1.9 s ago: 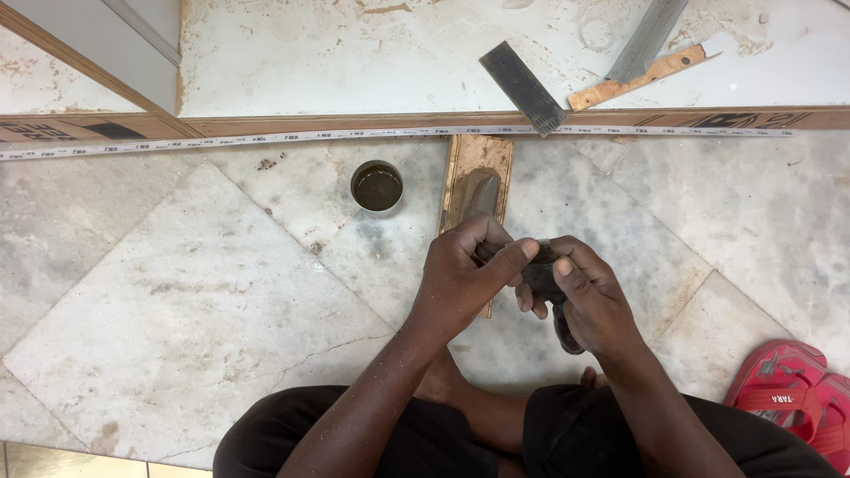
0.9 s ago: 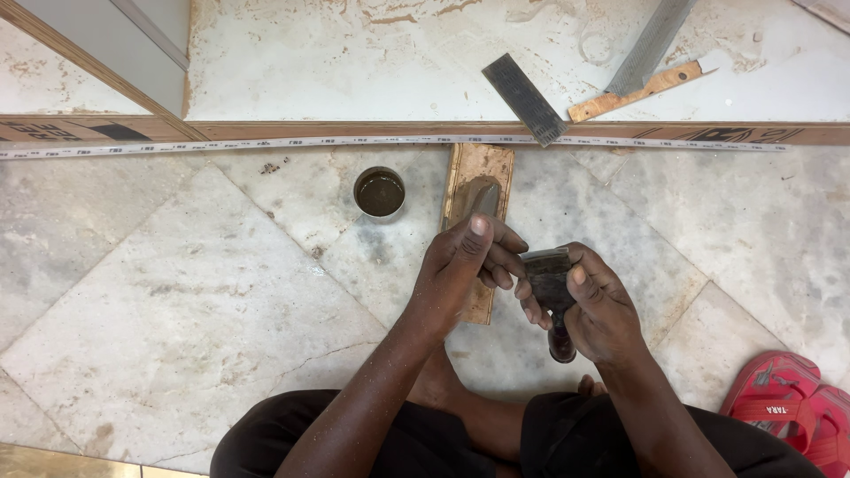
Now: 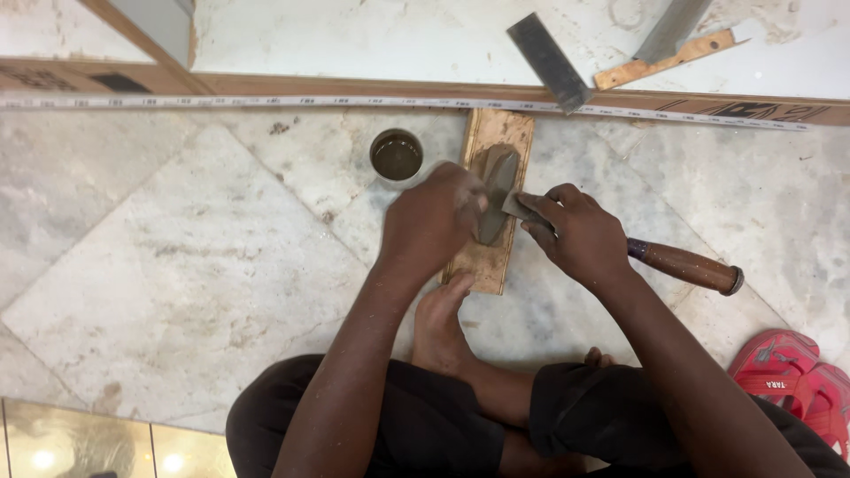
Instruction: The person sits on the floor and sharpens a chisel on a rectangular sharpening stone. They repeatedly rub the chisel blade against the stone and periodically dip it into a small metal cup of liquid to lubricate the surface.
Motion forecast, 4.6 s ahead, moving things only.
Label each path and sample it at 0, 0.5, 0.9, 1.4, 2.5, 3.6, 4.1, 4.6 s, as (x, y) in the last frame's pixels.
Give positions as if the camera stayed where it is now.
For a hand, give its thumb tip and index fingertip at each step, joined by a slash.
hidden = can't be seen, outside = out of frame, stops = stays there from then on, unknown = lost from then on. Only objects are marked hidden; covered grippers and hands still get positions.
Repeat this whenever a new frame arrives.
wooden-handled chisel: (622, 246) (600, 227) (605, 240) (602, 257) (600, 270) (606, 234) (603, 274) (599, 260)
left hand: (479, 204)/(476, 201) (472, 252)/(496, 220) (480, 261)/(499, 227) (480, 283)/(498, 232) (497, 288)/(498, 227) (515, 274)/(502, 202) (499, 314)/(496, 235) (503, 293)/(496, 225)
right hand: (525, 226)/(522, 197) (511, 222)/(502, 200) (511, 228)/(504, 211) (518, 238)/(504, 218) (516, 244)/(507, 223) (524, 215)/(519, 203) (516, 251)/(507, 228) (518, 234)/(514, 219)

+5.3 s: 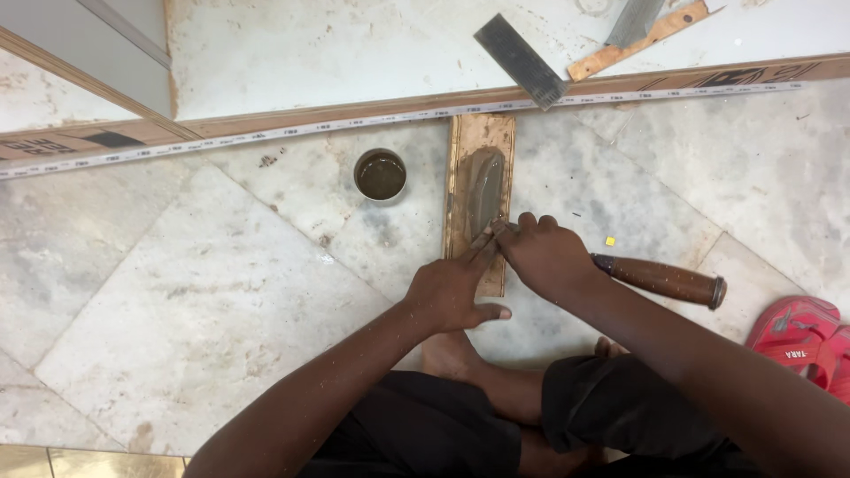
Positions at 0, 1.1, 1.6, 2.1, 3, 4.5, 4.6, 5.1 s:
wooden-handled chisel: (604, 264) (602, 220) (602, 257) (607, 256) (604, 236) (605, 247) (605, 285) (606, 262)
left hand: (505, 312)/(494, 231) (513, 278)/(497, 210) (503, 297)/(498, 226) (504, 302)/(497, 226) (506, 278)/(497, 210) (496, 273)/(496, 221) (492, 313)/(494, 248) (493, 305)/(493, 238)
right hand: (517, 246)/(506, 226) (516, 219)/(513, 211) (517, 237)/(510, 223) (518, 239)/(510, 220) (520, 216)/(515, 205) (519, 226)/(511, 208) (515, 260)/(504, 234) (509, 249)/(508, 230)

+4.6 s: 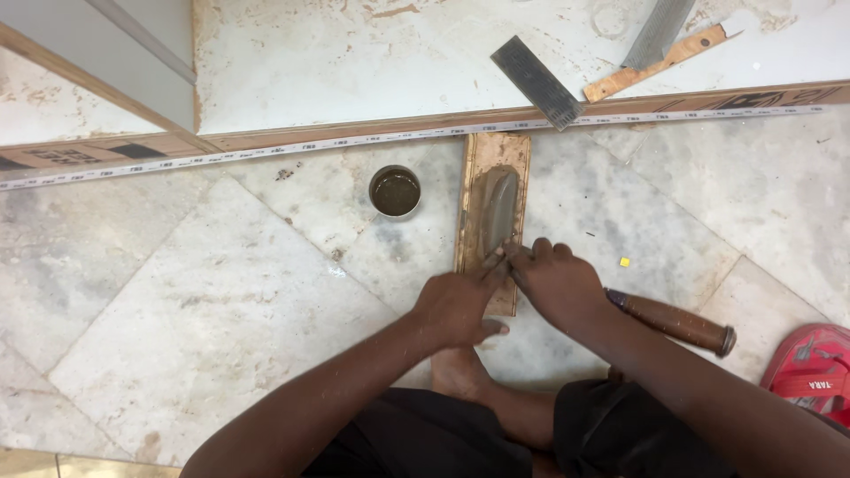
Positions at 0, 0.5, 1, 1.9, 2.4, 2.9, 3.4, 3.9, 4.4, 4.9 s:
wooden-handled chisel: (615, 297) (616, 274) (615, 243) (615, 220) (614, 214) (616, 252) (611, 282) (605, 278) (611, 277) (625, 357)
left hand: (499, 323)/(502, 257) (500, 315)/(501, 247) (504, 278)/(502, 212) (515, 261)/(505, 208) (530, 254)/(514, 202) (509, 282)/(502, 235) (498, 312)/(497, 245) (497, 305)/(495, 240) (502, 312)/(494, 265) (550, 337)/(483, 268)
right hand: (523, 269)/(512, 243) (518, 259)/(517, 239) (526, 223)/(524, 215) (525, 205)/(528, 198) (525, 205)/(525, 195) (522, 231)/(519, 222) (517, 256)/(514, 238) (515, 256)/(504, 233) (512, 269)/(509, 251) (627, 292)/(564, 289)

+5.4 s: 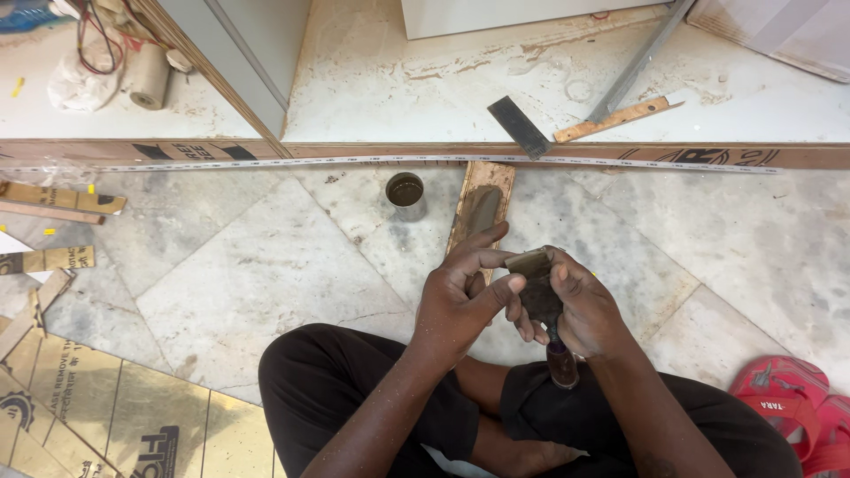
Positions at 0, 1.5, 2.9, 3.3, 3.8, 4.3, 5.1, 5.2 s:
wooden-handled chisel: (547, 313) (594, 332) (596, 335) (596, 334) (595, 337) (628, 323) (611, 323) (609, 329)
left hand: (516, 280)/(517, 262) (536, 316)/(516, 268) (531, 308)/(516, 266) (548, 325)/(521, 271) (548, 325)/(524, 276) (544, 323)/(527, 278) (547, 327)/(523, 270) (546, 325)/(522, 268)
right hand: (567, 264)/(517, 271) (629, 300)/(575, 298) (629, 304)/(575, 301) (629, 304)/(575, 301) (629, 306)/(576, 306) (572, 314)/(581, 293) (576, 304)/(573, 302) (577, 305)/(569, 306)

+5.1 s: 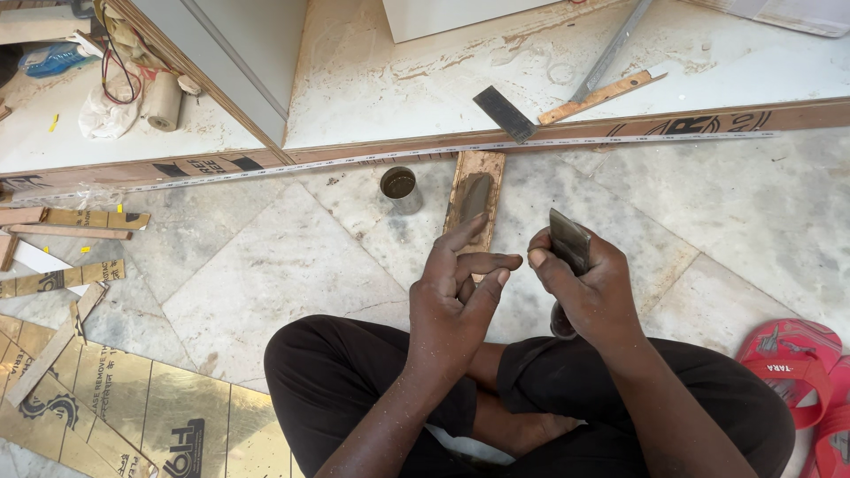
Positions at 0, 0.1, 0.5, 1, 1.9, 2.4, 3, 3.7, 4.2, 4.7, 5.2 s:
wooden-handled chisel: (568, 272) (565, 277) (563, 284) (564, 287) (566, 281) (538, 281) (539, 269) (530, 263) (526, 249) (453, 187) (445, 185)
rectangular sharpening stone: (473, 204) (473, 204) (473, 204) (473, 204) (471, 207) (467, 204) (448, 222) (451, 222) (447, 215) (455, 214) (455, 214)
left hand: (502, 276)/(478, 222) (501, 274)/(477, 221) (498, 273)/(480, 228) (510, 263)/(503, 254) (469, 232)/(450, 210) (479, 239)/(449, 219) (453, 210)/(468, 226) (469, 248)/(451, 225) (453, 237)/(440, 218) (379, 194)/(370, 184) (384, 195)/(381, 179)
right hand: (533, 255)/(533, 255) (533, 255)/(528, 259) (546, 247)/(531, 255) (535, 256)/(517, 253) (545, 221)/(537, 225) (522, 234)/(533, 224) (527, 226)/(536, 213) (545, 198)/(523, 211) (536, 186)/(523, 193) (408, 193)/(409, 174) (403, 195)/(403, 188)

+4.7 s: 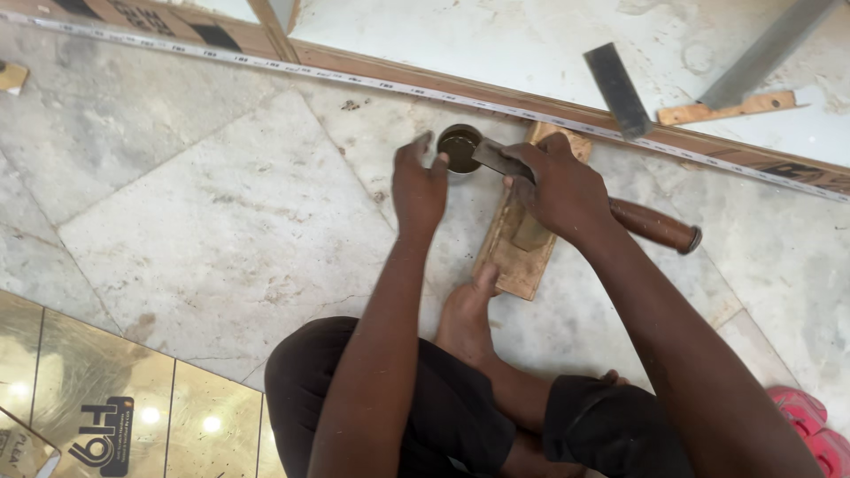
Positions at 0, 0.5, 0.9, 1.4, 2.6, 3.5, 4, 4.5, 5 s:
wooden-handled chisel: (587, 199) (548, 173) (553, 192) (643, 253) (640, 253) (652, 239) (646, 282) (644, 304) (651, 261)
left hand: (443, 157)/(428, 135) (449, 160)/(447, 133) (442, 156)/(444, 138) (437, 155)/(420, 133) (543, 255)/(560, 220) (544, 216)/(562, 183) (541, 246)/(561, 216) (536, 282)/(561, 234) (543, 262)/(563, 213)
right hand: (509, 183)/(511, 150) (474, 164)/(469, 150) (503, 171)/(502, 146) (580, 225)/(596, 184) (571, 231)/(567, 197) (580, 205)/(573, 186) (570, 243)/(564, 218) (574, 253)/(565, 227) (574, 228)/(571, 203)

